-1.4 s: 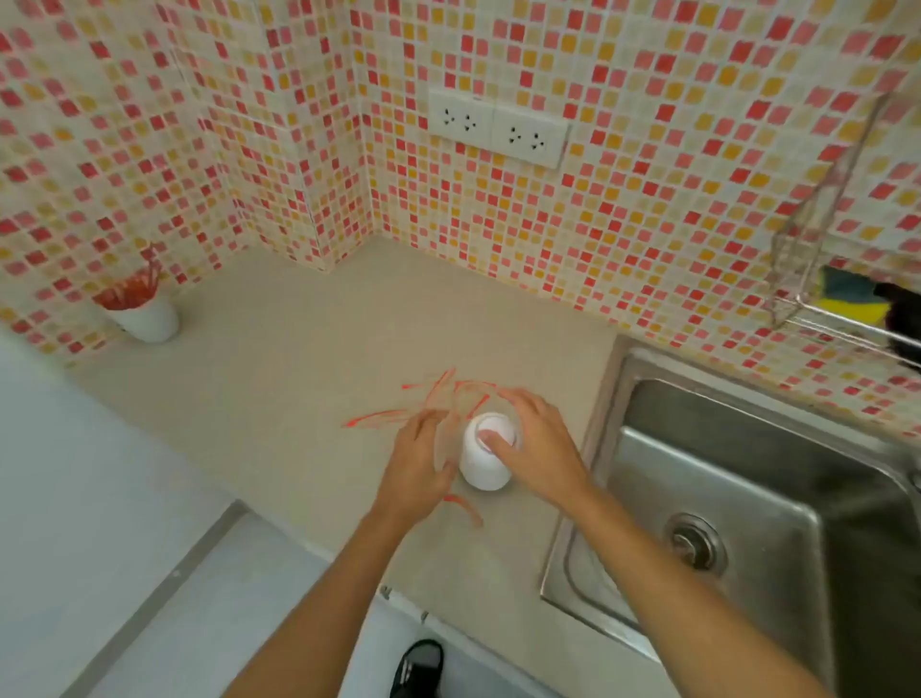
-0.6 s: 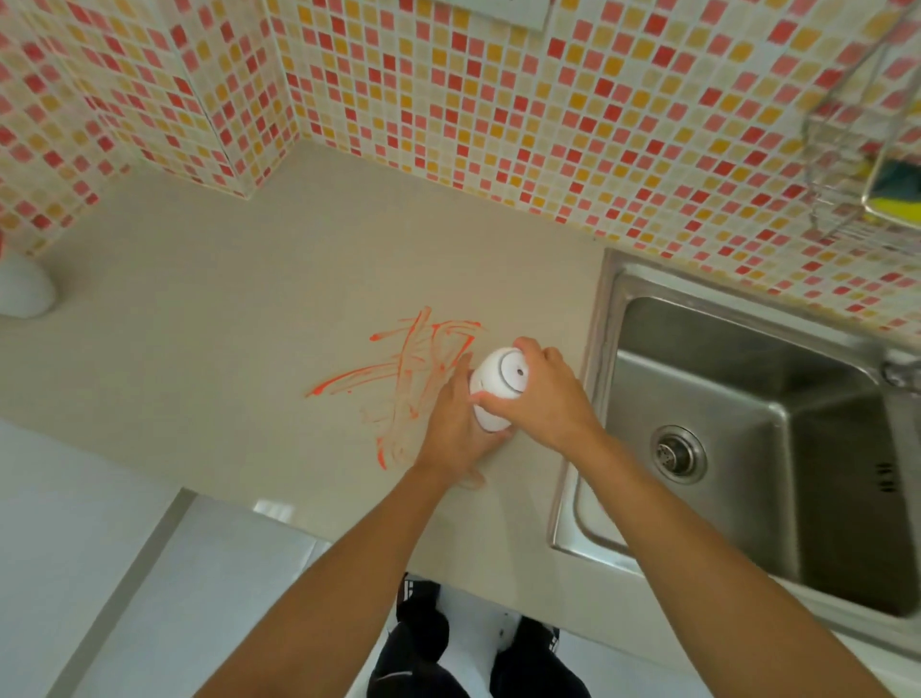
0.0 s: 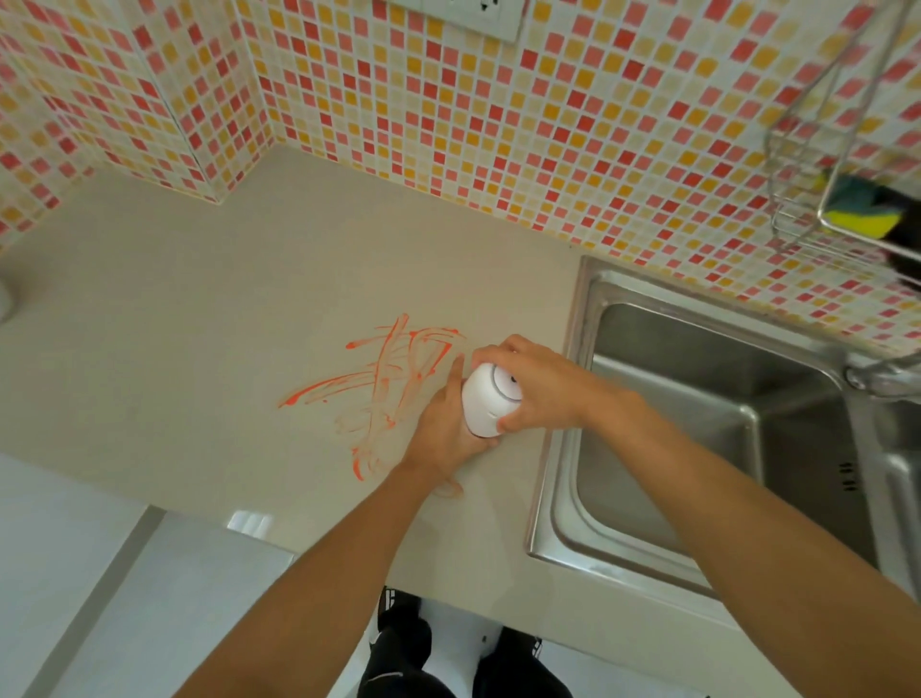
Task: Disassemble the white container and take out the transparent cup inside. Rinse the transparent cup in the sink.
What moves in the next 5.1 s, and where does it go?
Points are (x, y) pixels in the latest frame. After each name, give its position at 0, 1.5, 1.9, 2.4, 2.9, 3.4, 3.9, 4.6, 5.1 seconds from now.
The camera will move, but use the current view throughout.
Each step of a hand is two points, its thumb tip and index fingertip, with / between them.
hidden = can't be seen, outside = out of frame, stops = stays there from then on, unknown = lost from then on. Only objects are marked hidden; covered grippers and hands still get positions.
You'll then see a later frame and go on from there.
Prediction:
white container shell: (489, 399) (512, 360) stops
transparent cup: hidden (521, 441) (648, 484) (640, 478) (660, 476) (659, 463) (667, 463) (777, 430) (823, 419)
left hand: (506, 433)/(461, 354) (545, 483)/(510, 413) (654, 525)/(637, 455) (628, 506)/(643, 458) (619, 482)/(664, 450) (604, 488)/(662, 439) (651, 478)/(668, 435) (764, 458)/(757, 409) (834, 456)/(802, 385)
right hand: (500, 428)/(469, 366) (602, 436)/(616, 404) (732, 558)/(725, 555) (757, 564)/(735, 567) (748, 565)/(733, 560) (754, 565)/(740, 560) (746, 568)/(742, 546) (851, 563)/(848, 568) (892, 503)/(900, 472)

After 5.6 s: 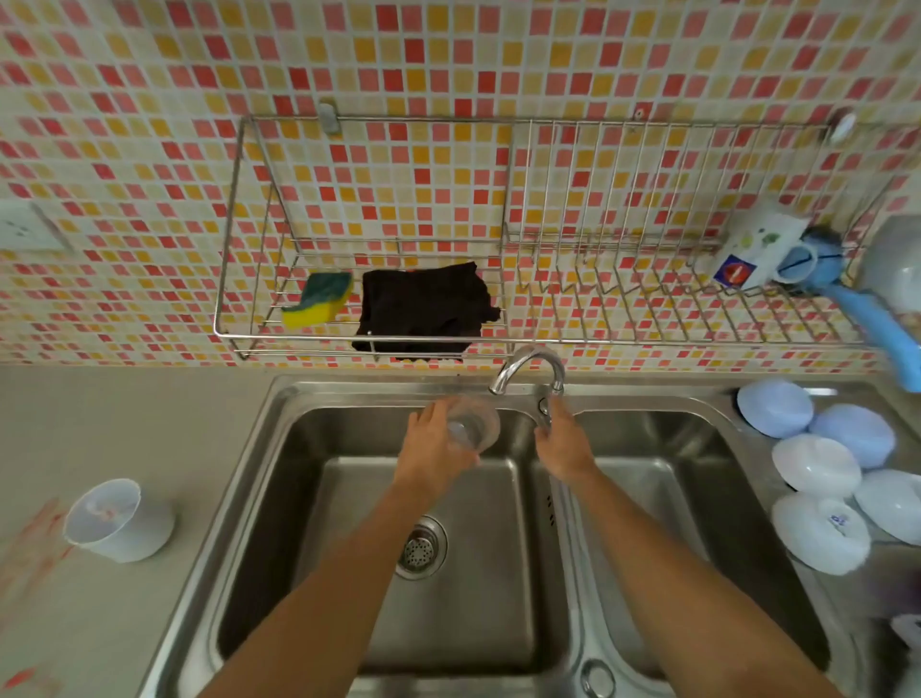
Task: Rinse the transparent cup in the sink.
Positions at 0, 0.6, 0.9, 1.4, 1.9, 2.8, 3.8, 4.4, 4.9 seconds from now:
transparent cup: (471, 425) (490, 419) (503, 426) (486, 422) (493, 425) (494, 442) (446, 527) (432, 511) (384, 501)
left hand: (480, 455)/(452, 393) (514, 452)/(476, 397) (523, 459)/(490, 405) (517, 449)/(469, 408) (519, 453)/(477, 407) (516, 467)/(480, 422) (459, 550)/(442, 515) (445, 529)/(426, 493) (404, 530)/(370, 475)
right hand: (535, 425)/(543, 395) (525, 429)/(520, 420) (541, 418)/(536, 413) (561, 413)/(552, 412) (560, 412)/(553, 412) (561, 518)/(557, 486) (564, 525)/(558, 484) (561, 534)/(557, 486) (458, 479)/(462, 445)

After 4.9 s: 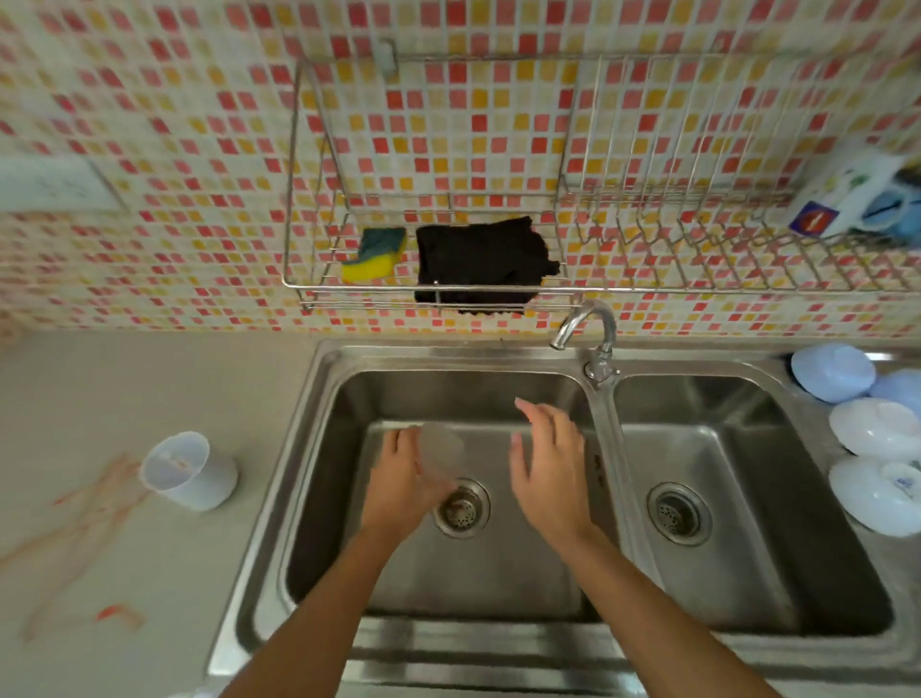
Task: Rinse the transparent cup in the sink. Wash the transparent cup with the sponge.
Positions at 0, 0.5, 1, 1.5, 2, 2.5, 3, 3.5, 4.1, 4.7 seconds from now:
transparent cup: (437, 455) (337, 377) (318, 358) (384, 383) (452, 404) (480, 402) (472, 392) (449, 397) (458, 404) (462, 397)
yellow and green sponge: (374, 255) (355, 256) (369, 204) (415, 388) (466, 433) (503, 447) (478, 405) (455, 419) (470, 410) (467, 416)
left hand: (459, 483)/(422, 430) (356, 415)/(313, 350) (338, 396)/(298, 325) (399, 419)/(374, 356) (451, 436)/(446, 379) (473, 429)/(474, 370) (477, 436)/(455, 363) (455, 432)/(438, 365) (453, 437)/(450, 372) (473, 436)/(453, 362)
right hand: (516, 432)/(520, 398) (340, 233)/(348, 227) (352, 209)/(362, 186) (430, 381)/(390, 354) (476, 449)/(456, 433) (501, 443)/(483, 429) (489, 423)/(488, 408) (480, 431)/(448, 408) (503, 444)/(470, 419) (465, 429)/(462, 408)

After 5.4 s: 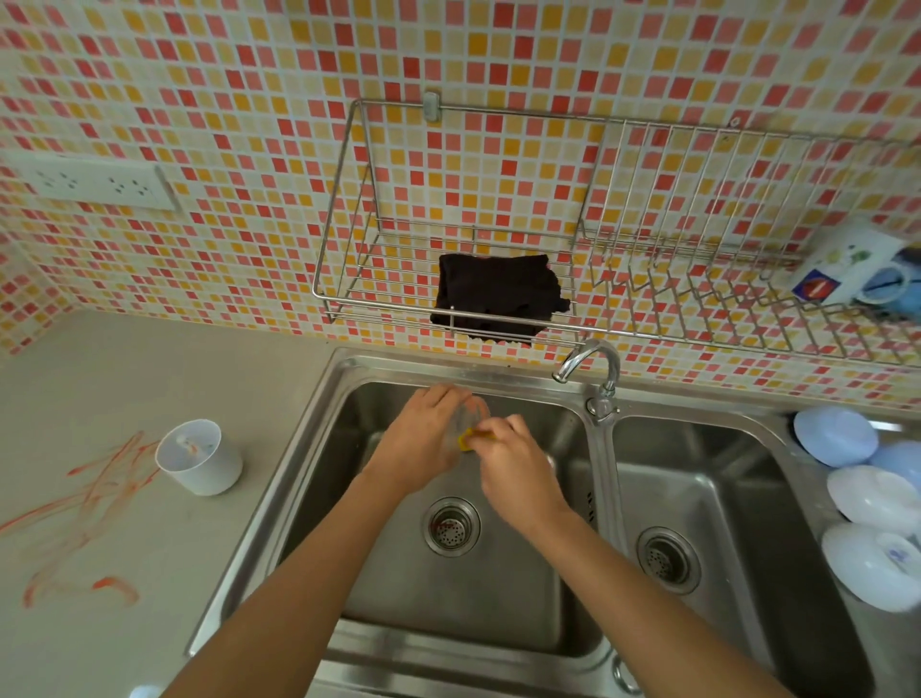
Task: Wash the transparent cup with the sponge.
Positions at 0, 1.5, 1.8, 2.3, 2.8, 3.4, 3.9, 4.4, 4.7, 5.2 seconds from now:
transparent cup: (466, 423) (446, 420) (454, 423) (452, 425) (457, 434) (445, 427) (436, 419) (452, 430) (447, 440) (427, 435)
yellow and green sponge: (469, 439) (445, 443) (464, 431) (460, 435) (460, 446) (457, 446) (452, 449) (448, 450) (463, 446) (444, 450)
left hand: (462, 443)/(472, 389) (444, 457)/(442, 390) (443, 446)/(459, 386) (448, 446)/(466, 385) (450, 468)/(471, 406) (446, 464)/(456, 389) (440, 453)/(436, 385) (455, 469)/(459, 402) (451, 480)/(462, 412) (440, 479)/(435, 398)
right hand: (486, 467)/(464, 448) (465, 456)/(445, 438) (488, 452)/(461, 436) (487, 455)/(461, 438) (485, 479)/(459, 464) (485, 467)/(463, 450) (457, 445)/(443, 430) (471, 460)/(449, 446) (486, 468)/(459, 452) (472, 468)/(443, 454)

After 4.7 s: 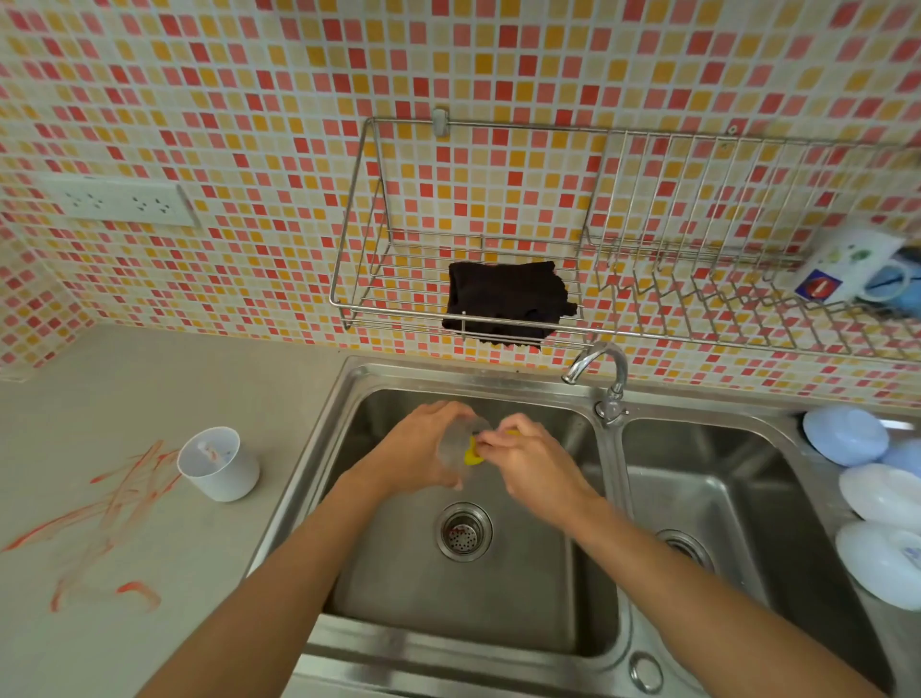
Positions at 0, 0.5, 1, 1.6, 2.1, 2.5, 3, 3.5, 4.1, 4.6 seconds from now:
transparent cup: (460, 442) (442, 437) (382, 443) (371, 468) (380, 472) (408, 433) (419, 442) (423, 429) (420, 430) (403, 429)
yellow and green sponge: (476, 448) (460, 450) (406, 442) (394, 472) (384, 504) (423, 436) (440, 445) (439, 435) (433, 460) (444, 444)
left hand: (465, 481)/(475, 415) (455, 479)/(448, 400) (385, 483)/(400, 415) (368, 501)/(392, 436) (371, 507)/(396, 441) (403, 468)/(424, 396) (412, 480)/(431, 405) (419, 465)/(431, 388) (411, 466)/(428, 395) (403, 469)/(407, 392)
right hand: (499, 469)/(473, 454) (486, 469)/(457, 455) (429, 467)/(402, 448) (413, 501)/(385, 479) (385, 509)/(368, 494) (445, 469)/(417, 447) (472, 477)/(442, 458) (448, 465)/(433, 446) (437, 474)/(424, 458) (446, 449)/(435, 433)

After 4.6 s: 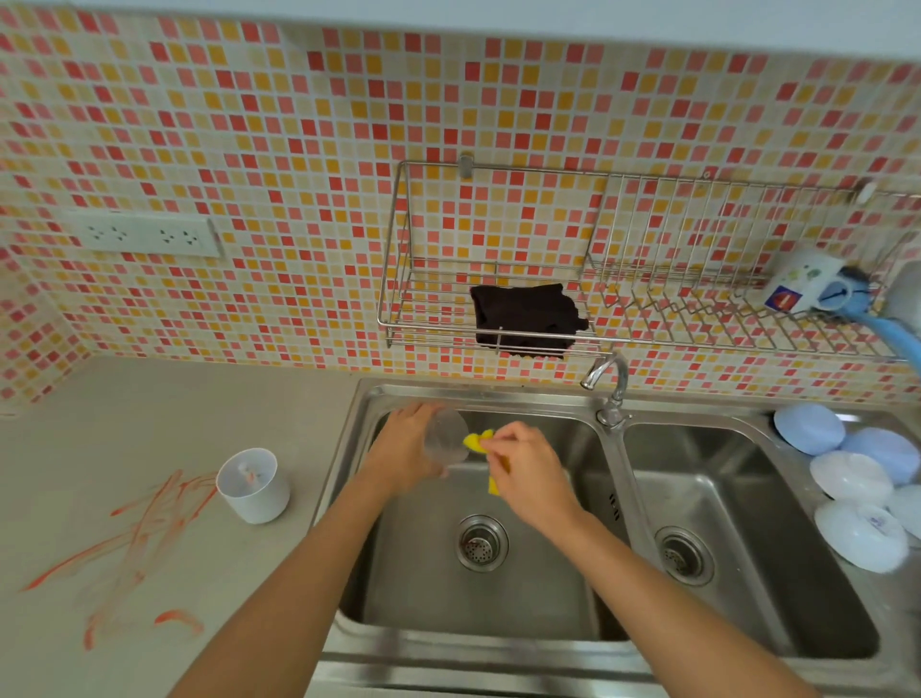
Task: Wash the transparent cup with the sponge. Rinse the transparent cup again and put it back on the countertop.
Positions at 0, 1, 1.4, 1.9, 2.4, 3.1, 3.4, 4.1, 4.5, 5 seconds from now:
transparent cup: (445, 438) (398, 415) (394, 422) (443, 435) (559, 428) (586, 414) (574, 417) (575, 448) (571, 442) (571, 435)
yellow and green sponge: (484, 449) (435, 311) (428, 308) stops
chrome faucet handle: (616, 422) (616, 422) (616, 422) (616, 422) (609, 424) (593, 427) (592, 428) (596, 427) (623, 413) (624, 411)
left hand: (448, 474)/(446, 404) (413, 446)/(401, 388) (409, 453)/(398, 389) (458, 461)/(440, 409) (578, 455)/(550, 400) (608, 430)/(581, 405) (596, 438)/(571, 408) (600, 468)/(569, 434) (594, 468)/(565, 425) (593, 461)/(567, 419)
right hand: (490, 451)/(478, 438) (440, 298)/(433, 307) (433, 300)/(428, 316) (527, 415)/(530, 387) (609, 421)/(610, 409) (602, 437)/(584, 428) (604, 440)/(584, 425) (592, 430)/(589, 427) (627, 416)/(628, 407) (626, 417)/(624, 412)

